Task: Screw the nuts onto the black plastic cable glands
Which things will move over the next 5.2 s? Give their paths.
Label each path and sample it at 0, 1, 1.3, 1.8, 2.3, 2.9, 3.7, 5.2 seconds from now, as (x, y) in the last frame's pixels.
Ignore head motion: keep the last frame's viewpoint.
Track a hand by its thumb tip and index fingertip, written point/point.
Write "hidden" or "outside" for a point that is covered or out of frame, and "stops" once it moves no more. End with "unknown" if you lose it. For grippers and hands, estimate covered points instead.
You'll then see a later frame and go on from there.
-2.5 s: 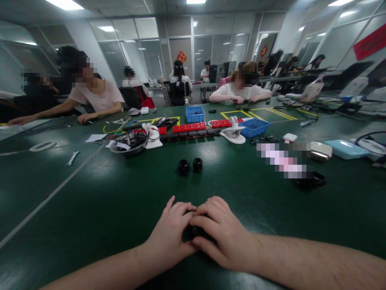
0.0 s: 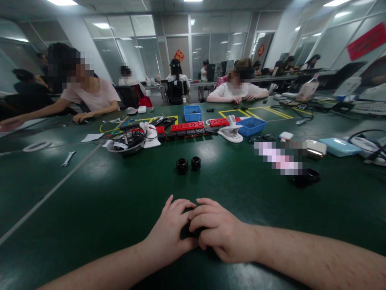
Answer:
black plastic cable gland with nut: (190, 229) (206, 230) (206, 227) (206, 220) (203, 225) (205, 226) (206, 227) (205, 222)
left hand: (198, 240)/(202, 221) (197, 242)/(226, 228) (205, 246)/(214, 225) (217, 227)/(198, 214) (208, 244)/(220, 222) (203, 242)/(215, 230) (207, 243)/(223, 222) (205, 231)/(220, 216)
right hand: (204, 239)/(204, 251) (215, 250)/(194, 215) (206, 247)/(196, 226) (205, 243)/(198, 222) (204, 243)/(194, 221) (205, 245)/(200, 224) (205, 247)/(190, 219) (206, 248)/(192, 218)

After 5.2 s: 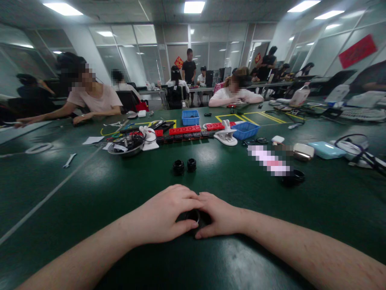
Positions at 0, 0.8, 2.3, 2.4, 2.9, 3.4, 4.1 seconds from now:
left hand: (195, 224)/(209, 211) (198, 228)/(190, 214) (204, 224)/(187, 213) (206, 223)/(187, 214) (192, 227)/(209, 217) (196, 228)/(202, 217) (205, 226)/(194, 208)
right hand: (197, 242)/(186, 215) (197, 242)/(188, 216) (195, 241)/(193, 219) (195, 242)/(193, 219) (196, 242)/(188, 217) (196, 242)/(192, 220) (195, 240)/(193, 218)

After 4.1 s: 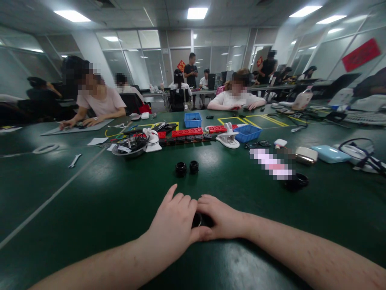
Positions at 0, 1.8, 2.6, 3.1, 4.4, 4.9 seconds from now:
left hand: (208, 229)/(197, 210) (198, 228)/(210, 225) (202, 233)/(194, 217) (210, 241)/(201, 214) (208, 225)/(195, 214) (190, 233)/(209, 222)

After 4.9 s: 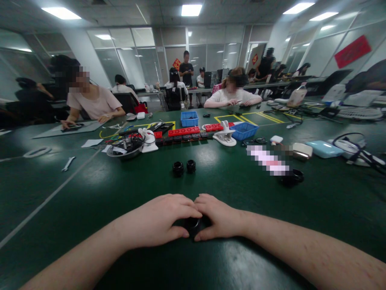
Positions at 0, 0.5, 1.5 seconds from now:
left hand: (187, 234)/(206, 222) (193, 234)/(201, 217) (202, 220)/(200, 208)

